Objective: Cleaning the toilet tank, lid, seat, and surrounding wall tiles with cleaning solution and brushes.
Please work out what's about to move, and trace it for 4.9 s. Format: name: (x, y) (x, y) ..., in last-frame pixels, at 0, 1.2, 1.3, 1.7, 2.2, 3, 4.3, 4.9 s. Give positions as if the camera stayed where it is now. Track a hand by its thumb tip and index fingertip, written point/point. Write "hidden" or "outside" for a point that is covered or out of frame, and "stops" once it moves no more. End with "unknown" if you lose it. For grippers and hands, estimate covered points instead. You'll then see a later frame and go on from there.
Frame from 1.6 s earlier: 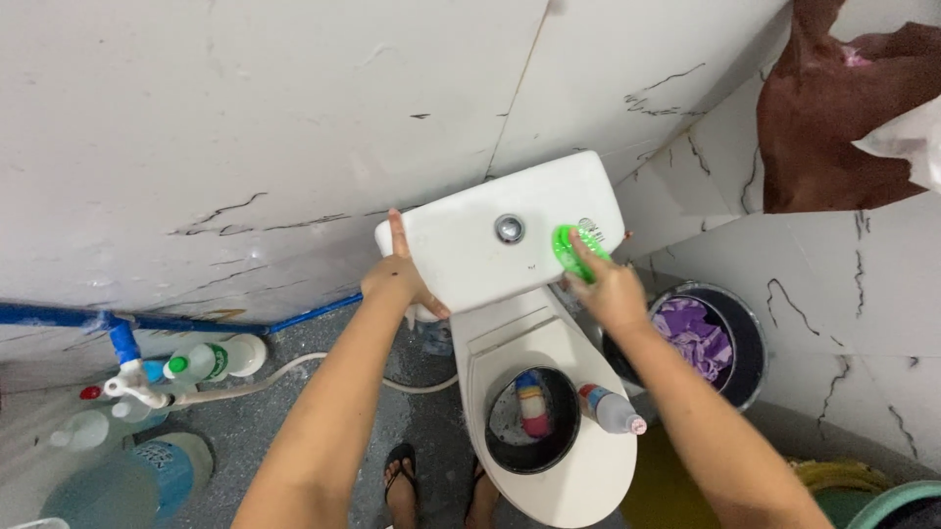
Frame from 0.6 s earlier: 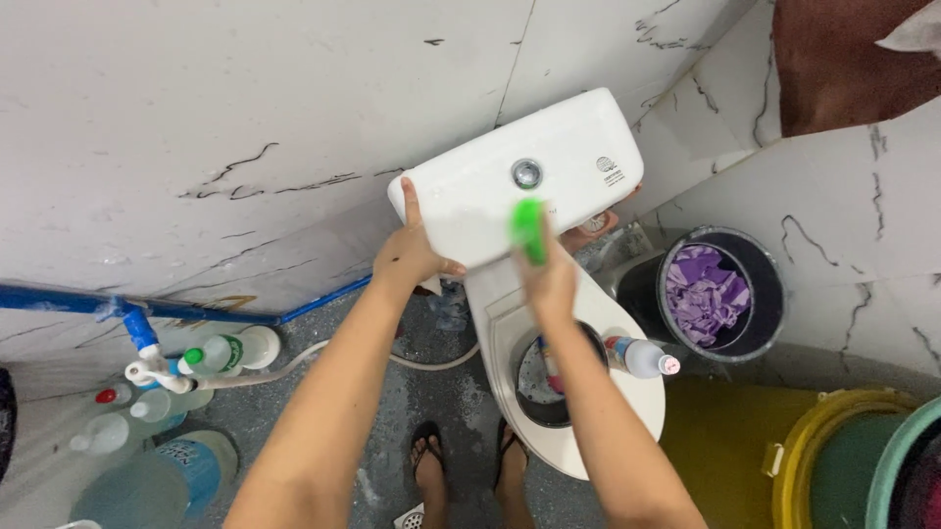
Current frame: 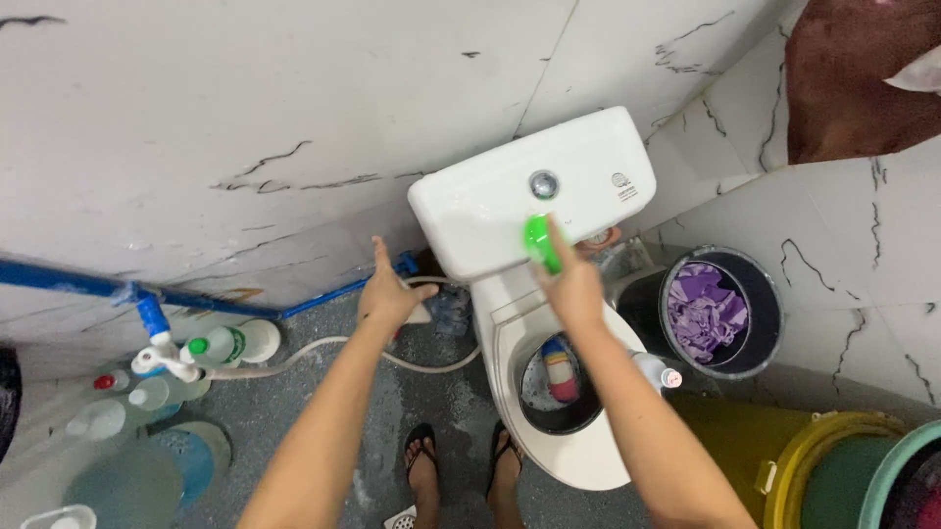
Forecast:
green scrub brush: (543, 242) (504, 189) (498, 208) stops
white cleaning cloth: (418, 312) (440, 293) (462, 300) (524, 320) (506, 365) (500, 360) (547, 366) (698, 431)
white cleaner bottle with red and blue label: (654, 372) (654, 372) (654, 372) (654, 372) (653, 370) (624, 395) (657, 396) (710, 443)
left hand: (439, 290)/(371, 234) (435, 286)/(412, 266) (461, 294)/(445, 273) (523, 314)/(505, 294) (503, 365)/(489, 344) (495, 361)/(481, 343) (542, 375)/(536, 359) (698, 412)/(707, 406)
right hand: (532, 264)/(550, 215) (499, 247)/(493, 215) (492, 293)/(493, 263) (645, 407)/(667, 406) (625, 369)/(671, 358) (636, 422)/(631, 385) (628, 406)/(648, 371) (684, 468)/(722, 440)

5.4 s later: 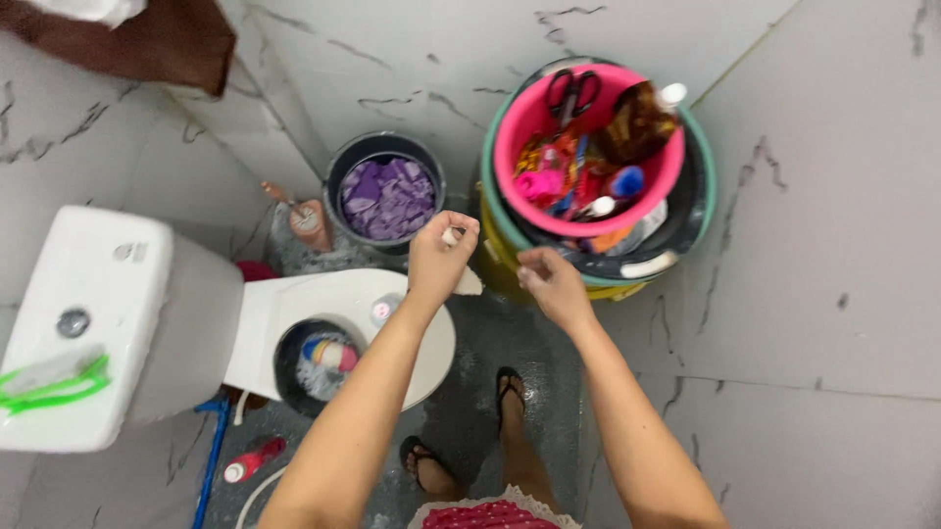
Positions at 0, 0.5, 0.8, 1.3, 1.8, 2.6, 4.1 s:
white cleaning cloth: (463, 272) (476, 221) (481, 197) hidden hidden outside hidden
green detergent sachet: hidden hidden hidden (551, 209) (408, 253) (325, 378) (304, 411)
left hand: (473, 227)/(471, 226) (509, 181)/(506, 187) (531, 211)/(527, 217) (534, 213)/(537, 200) (378, 248)/(368, 233) outside (260, 423)/(254, 437)
right hand: (524, 268)/(523, 255) (641, 219)/(642, 216) (581, 190)/(583, 188) (598, 199)/(590, 168) (430, 301)/(400, 283) (339, 380)/(343, 379) (314, 421)/(296, 373)

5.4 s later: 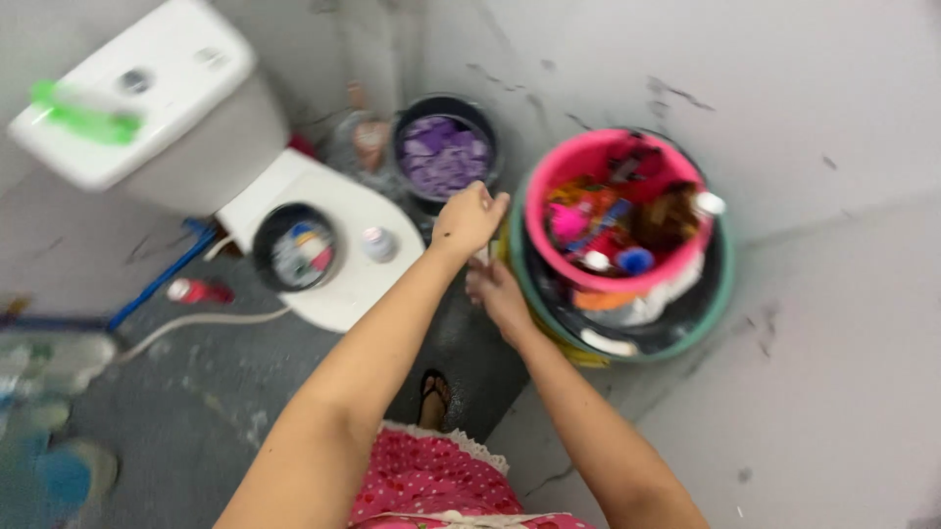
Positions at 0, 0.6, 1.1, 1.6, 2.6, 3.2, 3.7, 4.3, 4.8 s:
white cleaning cloth: hidden (300, 287) (341, 315) (336, 396) outside outside outside outside outside
black water dipper: (294, 247) (294, 247) (318, 256) (270, 296) outside outside outside outside outside
left hand: (506, 200)/(486, 206) (167, 247)/(182, 248) (102, 292)/(120, 291) (75, 437)/(79, 435) outside outside outside outside outside
right hand: (471, 278)/(470, 262) (291, 256)/(285, 260) (327, 278)/(331, 303) (294, 313)/(297, 315) outside outside outside outside outside

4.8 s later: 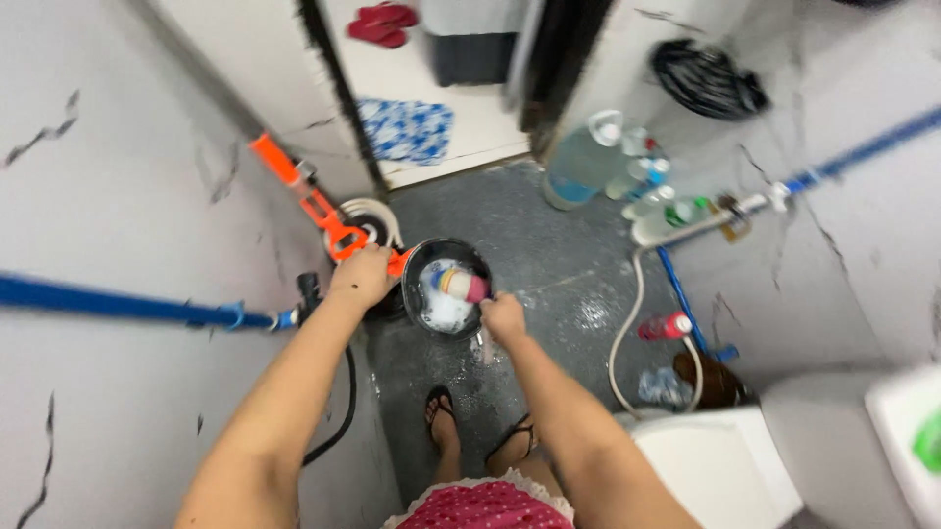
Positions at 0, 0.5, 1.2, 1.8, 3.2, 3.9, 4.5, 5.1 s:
white cleaning cloth: (479, 344) (674, 423) (763, 479) (746, 438) stops
black water dipper: (447, 287) (652, 330) (862, 521) outside outside outside (812, 521) (763, 430)
left hand: (393, 276)/(389, 260) (620, 290)/(611, 287) (869, 461)/(844, 448) (832, 499)/(809, 482) (881, 484)/(853, 468) (853, 490)/(830, 474) (813, 468)/(790, 455) (754, 391)/(733, 386)
right hand: (486, 302)/(490, 304) (691, 370)/(696, 383) (781, 505)/(793, 497) outside outside outside outside outside

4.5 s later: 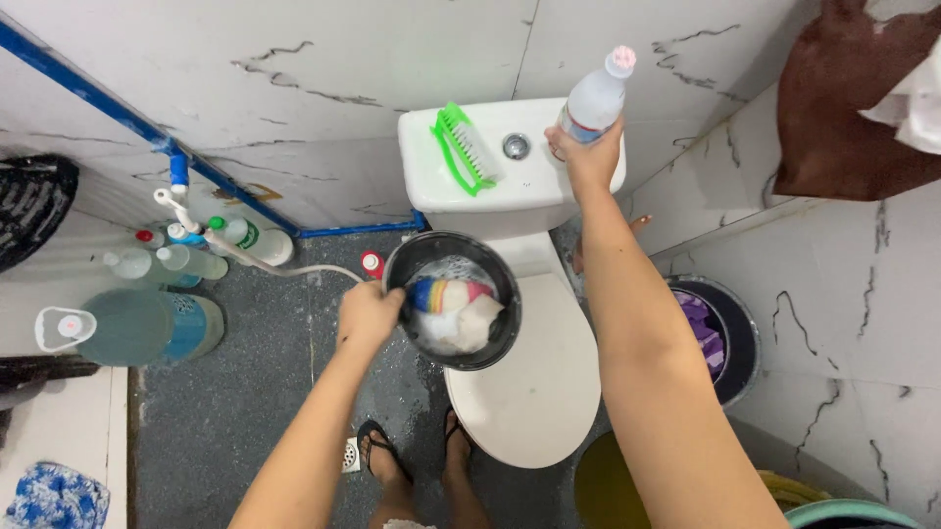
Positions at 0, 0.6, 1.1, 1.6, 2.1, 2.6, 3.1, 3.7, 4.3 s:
white cleaner bottle with red and blue label: (594, 103) (585, 256) (565, 294) (562, 295) (542, 289) (500, 284) (503, 284) (605, 158) (594, 92)
black water dipper: (451, 300) (371, 304) (348, 314) (340, 306) (337, 304) (337, 305) (347, 301) (390, 281) (413, 286)
left hand: (398, 290)/(390, 298) (319, 315)/(319, 327) (296, 327)/(299, 338) (288, 325)/(293, 336) (286, 324)/(291, 334) (286, 325)/(291, 335) (297, 318)/(301, 327) (340, 288)/(338, 294) (360, 284)/(360, 287)
right hand: (548, 134)/(604, 104) (574, 280)/(603, 234) (568, 323)/(585, 294) (564, 322)/(584, 296) (545, 314)/(565, 288) (509, 314)/(523, 281) (510, 315)/(525, 279) (576, 187)/(617, 150) (555, 118)/(622, 89)

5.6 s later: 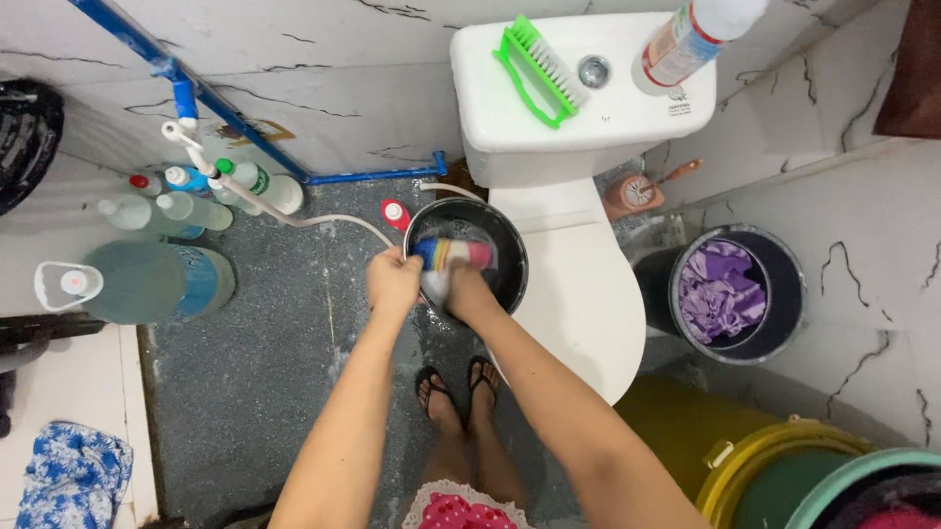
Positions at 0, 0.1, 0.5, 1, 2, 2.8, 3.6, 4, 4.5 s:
green scrub brush: (541, 71) (541, 71) (541, 71) (541, 71) (557, 60) (617, 207) (579, 222) (596, 207) (515, 222)
white cleaning cloth: (441, 282) (437, 289) (472, 247) (529, 208) (489, 223) stops
black water dipper: (465, 259) (467, 263) (467, 262) (453, 248) (473, 225) (423, 229) (411, 245) (405, 251) (407, 267)
left hand: (417, 258)/(419, 267) (418, 264)/(419, 269) (436, 295)/(408, 264) (428, 283)/(382, 254) (459, 271)/(404, 246) (423, 276)/(395, 267) (410, 291)/(408, 287) (408, 294)/(403, 290) (409, 308)/(412, 303)
right hand: (451, 294)/(458, 263) (448, 296)/(441, 275) (476, 257)/(474, 237) (520, 215)/(534, 208) (513, 119)/(515, 79) (607, 232)/(626, 211) (564, 234)/(574, 215) (594, 220)/(609, 203) (521, 234)/(527, 222)

